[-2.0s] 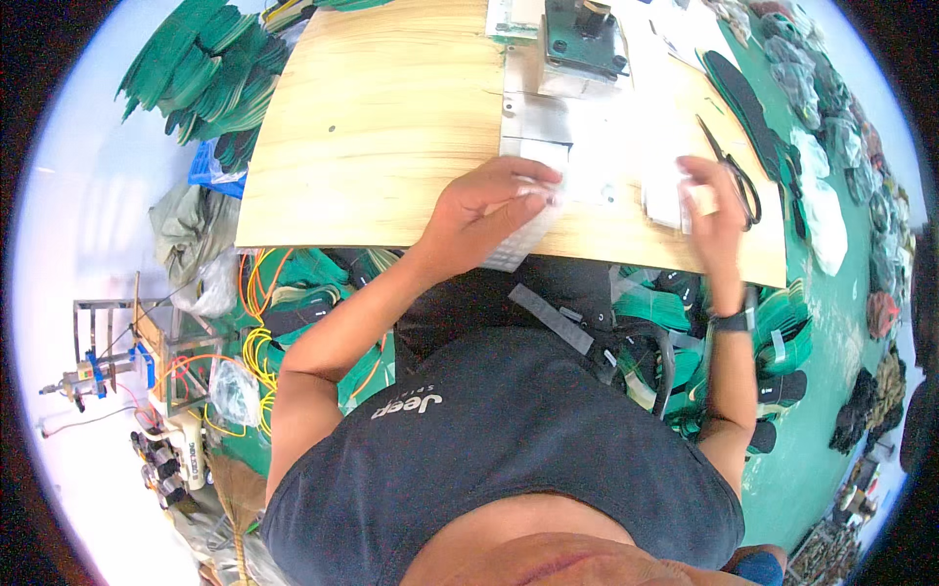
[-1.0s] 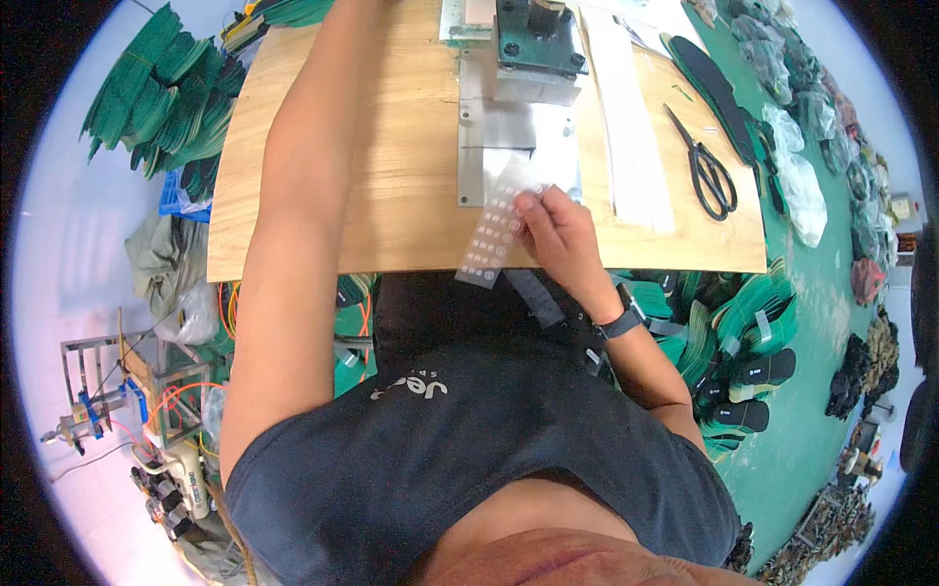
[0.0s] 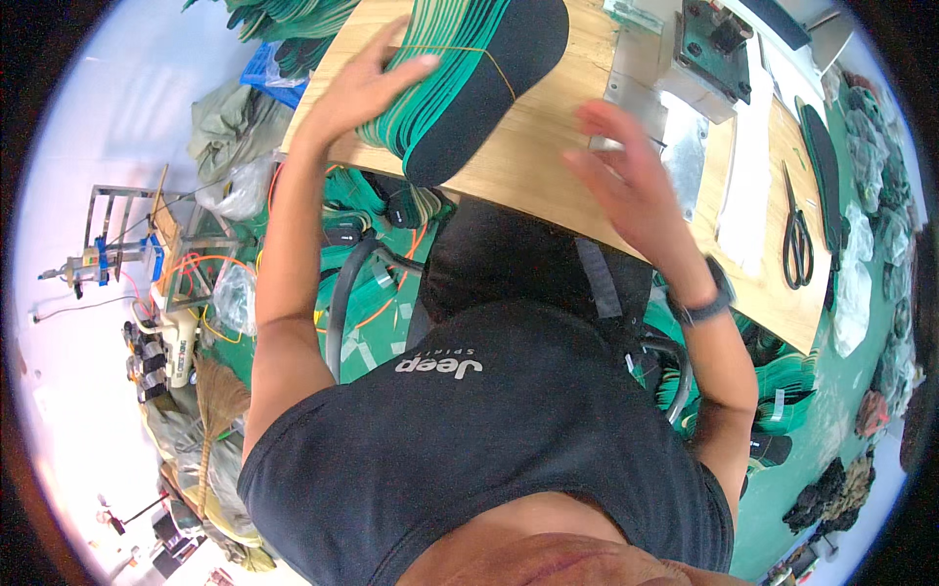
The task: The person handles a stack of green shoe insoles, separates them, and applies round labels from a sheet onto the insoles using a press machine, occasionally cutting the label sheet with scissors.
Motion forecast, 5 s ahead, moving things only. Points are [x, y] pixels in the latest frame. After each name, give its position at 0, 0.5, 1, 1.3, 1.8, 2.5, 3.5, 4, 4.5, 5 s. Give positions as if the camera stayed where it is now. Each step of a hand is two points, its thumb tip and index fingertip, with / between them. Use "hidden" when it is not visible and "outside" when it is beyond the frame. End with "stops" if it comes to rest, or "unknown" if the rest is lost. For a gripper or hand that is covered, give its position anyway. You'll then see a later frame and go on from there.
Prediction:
stack of green insoles with black tops: [481, 76] [518, 106] [546, 92] [532, 101] [531, 47] [588, 121] [570, 155] [572, 155] [584, 143] [578, 158]
rubber-banded stack of green insoles with beige underside: [421, 62] [457, 96] [463, 94] [463, 96] [466, 54] [427, 8] stops
left hand: [425, 58]/[408, 15] [491, 99]/[460, 31] [500, 97]/[481, 35] [490, 103]/[491, 50] [483, 39]/[486, 0] [534, 139]/[620, 60] [484, 154]/[520, 76] [478, 156]/[489, 71] [483, 150]/[479, 70] [491, 141]/[488, 79]
right hand: [567, 160]/[588, 110] [487, 152]/[548, 79] [522, 130]/[553, 67] [503, 132]/[539, 81] [517, 102]/[555, 66] [638, 215]/[663, 162] [652, 221]/[669, 159] [648, 212]/[680, 145] [650, 214]/[700, 139] [652, 212]/[693, 156]

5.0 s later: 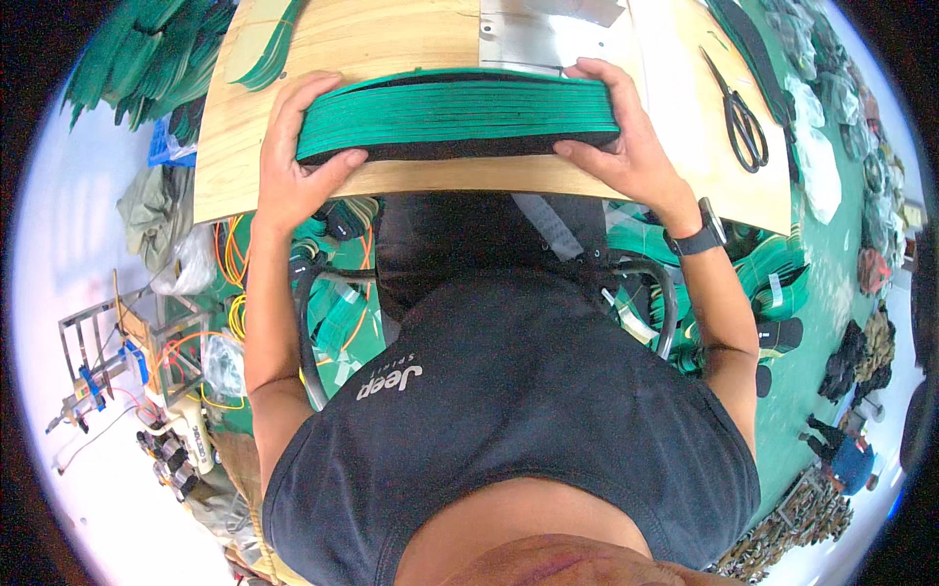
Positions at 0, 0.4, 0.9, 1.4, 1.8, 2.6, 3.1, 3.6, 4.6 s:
stack of green insoles with black tops: [458, 116] [475, 89] [477, 91] [478, 92] [476, 90] [468, 49] [462, 38] stops
left hand: [365, 138]/[337, 81] [373, 63]/[366, 39] [362, 142]/[351, 47] [361, 144]/[350, 53] [358, 145]/[345, 57] [365, 96]/[342, 3] [360, 83]/[334, 2] [318, 104]/[303, 66] [481, 102]/[493, 119]
right hand: [561, 139]/[582, 65] [580, 96]/[594, 67] [590, 150]/[610, 70] [593, 148]/[615, 76] [595, 147]/[624, 81] [587, 88]/[608, 32] [584, 68]/[602, 18] [666, 105]/[676, 91] [556, 255]/[556, 229]

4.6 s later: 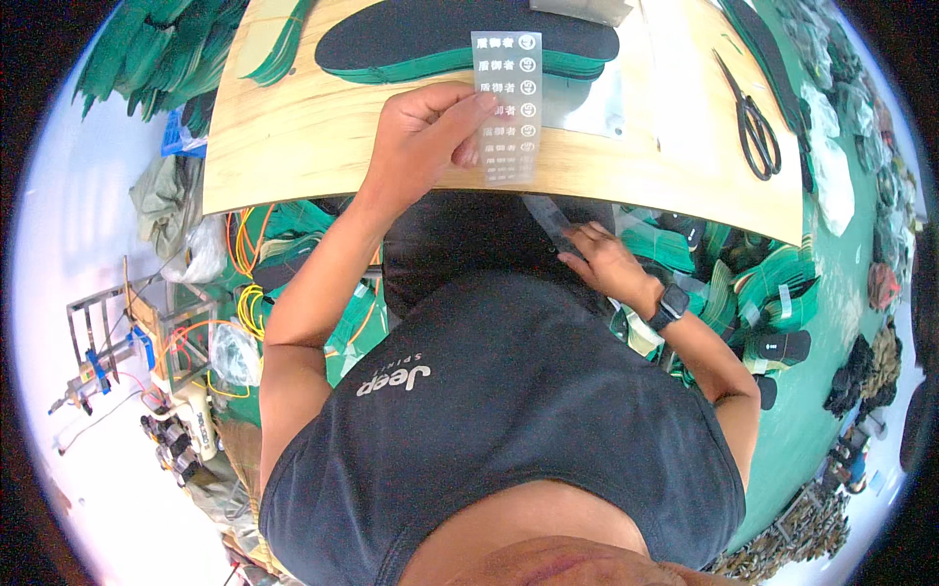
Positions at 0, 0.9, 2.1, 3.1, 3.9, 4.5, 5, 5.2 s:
clear label sheet with white printed logos: [506, 107] [480, 75] [490, 149] [577, 94] [569, 94] [571, 100] [562, 87] [604, 110]
stack of green insoles with black tops: [455, 41] [455, 41] [455, 41] [477, 38] stops
left hand: [486, 100]/[498, 117] [441, 78]/[458, 87] [458, 97]/[474, 99] [498, 58]/outside [493, 51]/outside [492, 55]/outside [482, 40]/[478, 6] [464, 23]/outside
right hand: [563, 257]/[565, 230] [579, 407]/[546, 404] [504, 138]/[514, 156] [590, 63]/[578, 78] [583, 59]/[570, 72] [585, 56]/[570, 70] [582, 67]/[568, 83] [631, 87]/[614, 98]

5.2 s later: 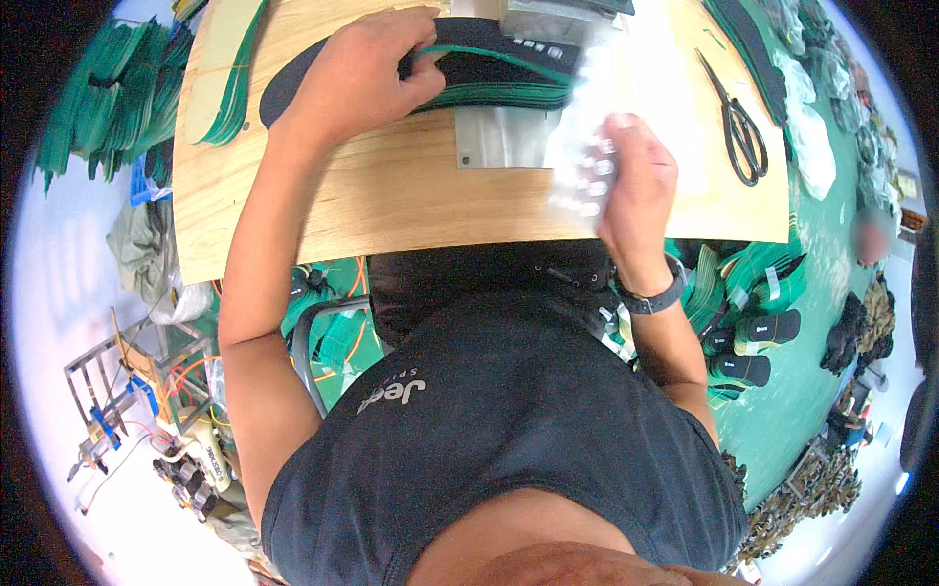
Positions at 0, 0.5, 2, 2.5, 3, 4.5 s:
clear label sheet with white printed logos: [587, 144] [555, 120] [617, 109] [555, 113] [552, 117] [550, 102]
left hand: [427, 54]/[440, 25] [393, 43]/[394, 35] [392, 38]/[394, 19] [368, 27]/[370, 17] [370, 35]/[373, 28] [368, 28]/[365, 15]
right hand: [616, 116]/[598, 130] [571, 90]/[559, 110] [636, 91]/[622, 100] [573, 88]/[565, 120] [569, 85]/[560, 121] [564, 87]/[563, 125]

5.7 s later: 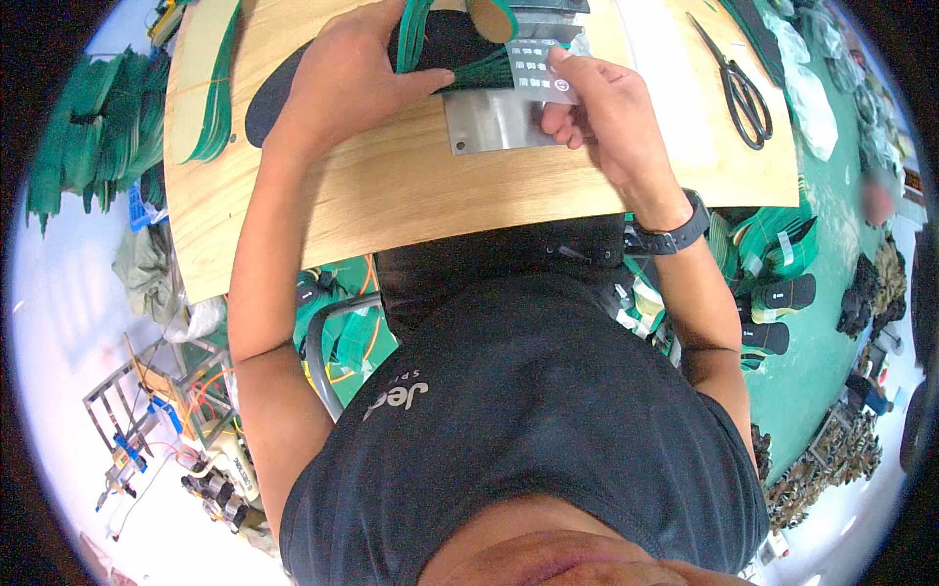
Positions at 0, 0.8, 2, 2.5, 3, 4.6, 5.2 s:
clear label sheet with white printed logos: [538, 67] [531, 62] [529, 63] [530, 47] [530, 54] [524, 39] [523, 52]
left hand: [436, 76]/[408, 28] [331, 21]/[332, 24] [440, 63]/[414, 18] [334, 26]/[328, 19] [334, 28]/[326, 21] [374, 19]/[369, 24] [373, 18]/[369, 11]

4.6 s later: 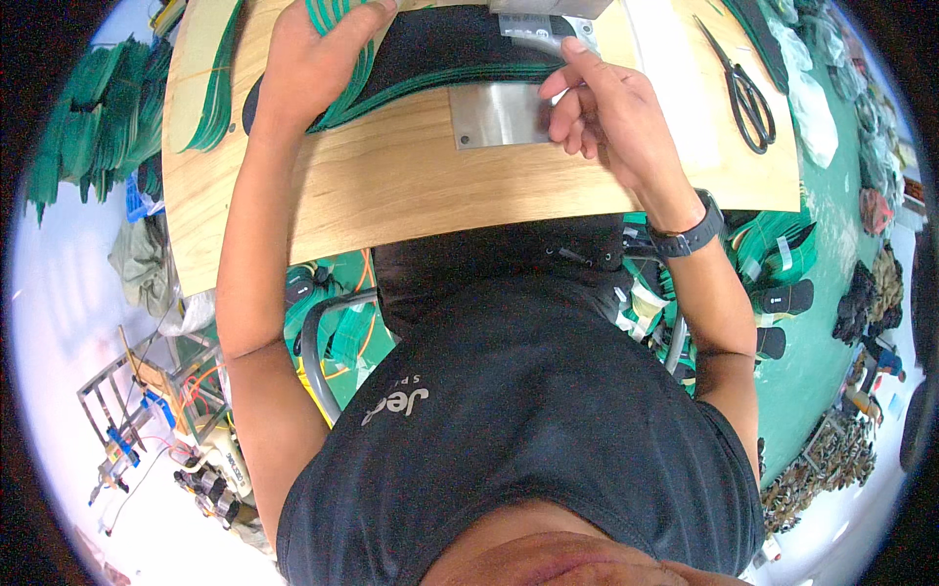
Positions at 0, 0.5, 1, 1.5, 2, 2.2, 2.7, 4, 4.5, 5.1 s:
clear label sheet with white printed logos: [534, 35] [532, 48] [536, 55] [539, 48] [535, 48] [533, 48] [611, 45] [532, 56] [534, 53] [530, 42]
left hand: [383, 8]/[378, 13] [382, 6]/outside [380, 1]/outside [449, 67]/outside [448, 63]/outside [449, 63]/outside [413, 37]/outside [353, 14]/[340, 10] [398, 13]/outside [367, 12]/outside
right hand: [572, 45]/[551, 94] [563, 64]/[553, 96] [558, 67]/[553, 99] [565, 59]/[553, 99] [597, 40]/[563, 88] [562, 64]/[550, 94] [611, 59]/[588, 69] [548, 58]/[549, 95] [559, 56]/[546, 83] [563, 63]/[549, 87]

